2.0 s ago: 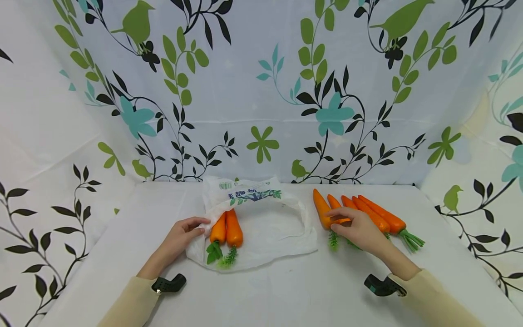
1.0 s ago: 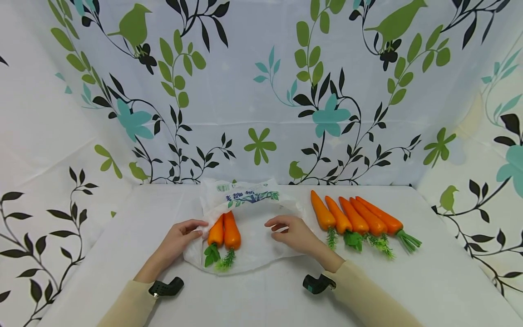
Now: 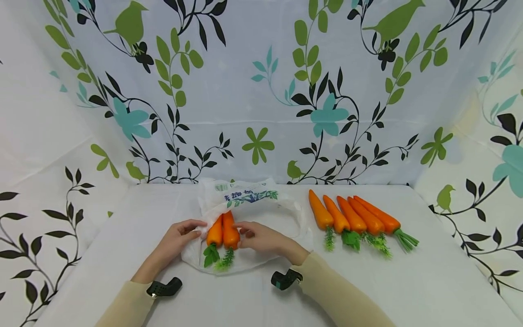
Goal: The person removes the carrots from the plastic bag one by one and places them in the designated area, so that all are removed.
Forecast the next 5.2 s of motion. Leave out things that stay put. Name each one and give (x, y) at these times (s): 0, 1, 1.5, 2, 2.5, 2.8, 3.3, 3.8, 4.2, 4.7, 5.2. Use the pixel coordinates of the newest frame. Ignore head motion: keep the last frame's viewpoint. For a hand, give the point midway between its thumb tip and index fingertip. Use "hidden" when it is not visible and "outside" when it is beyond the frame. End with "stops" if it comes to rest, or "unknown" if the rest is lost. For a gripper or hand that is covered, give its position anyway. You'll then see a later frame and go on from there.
orange carrot with light green frilly top: (230, 233) (233, 231) (236, 230) (240, 228) (245, 228) (250, 227) (264, 227) (279, 226) (296, 225) (320, 218) (350, 212)
right hand: (230, 234) (226, 238) (231, 235) (237, 233) (242, 232) (248, 233) (264, 233) (281, 232) (299, 232) (324, 227) (352, 218)

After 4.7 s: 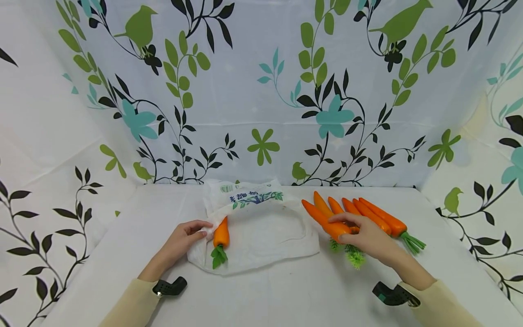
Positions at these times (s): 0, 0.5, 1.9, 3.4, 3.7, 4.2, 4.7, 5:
orange carrot with light green frilly top: (325, 220) (355, 214) (403, 212) (400, 218) stops
right hand: (329, 229) (357, 220) (403, 216) (403, 222) (404, 221) (402, 213) (374, 213) (355, 218)

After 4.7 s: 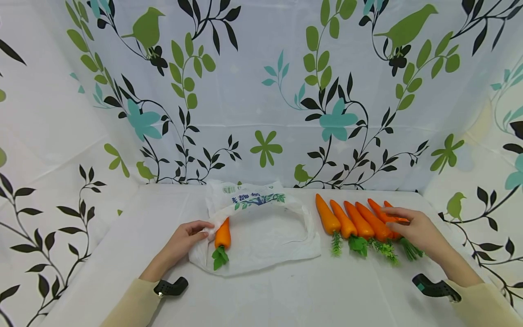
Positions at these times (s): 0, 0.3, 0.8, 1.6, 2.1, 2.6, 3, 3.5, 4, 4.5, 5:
orange carrot with broad green leaves: (223, 233) (223, 233) (223, 233) (223, 233) (223, 233) (223, 233) (223, 233) (223, 233) (225, 232) (229, 232) (235, 231)
right hand: (377, 217) (358, 221) (324, 228) (275, 229) (250, 235) (235, 238) (227, 238) (222, 239) (216, 242) (220, 241) (229, 240)

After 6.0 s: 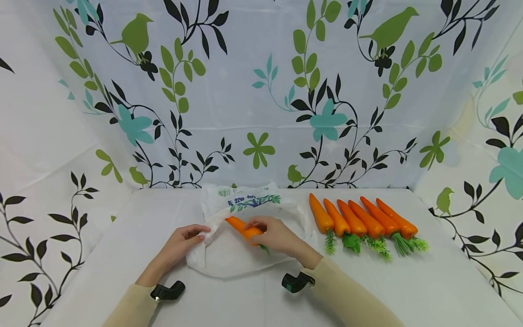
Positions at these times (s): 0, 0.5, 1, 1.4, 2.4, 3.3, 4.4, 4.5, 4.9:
orange carrot with broad green leaves: (245, 230) (256, 229) (273, 228) (283, 225) (329, 210) (377, 204) (407, 211) stops
right hand: (244, 234) (258, 233) (275, 233) (286, 231) (331, 216) (378, 208) (409, 214) (410, 214) (414, 215)

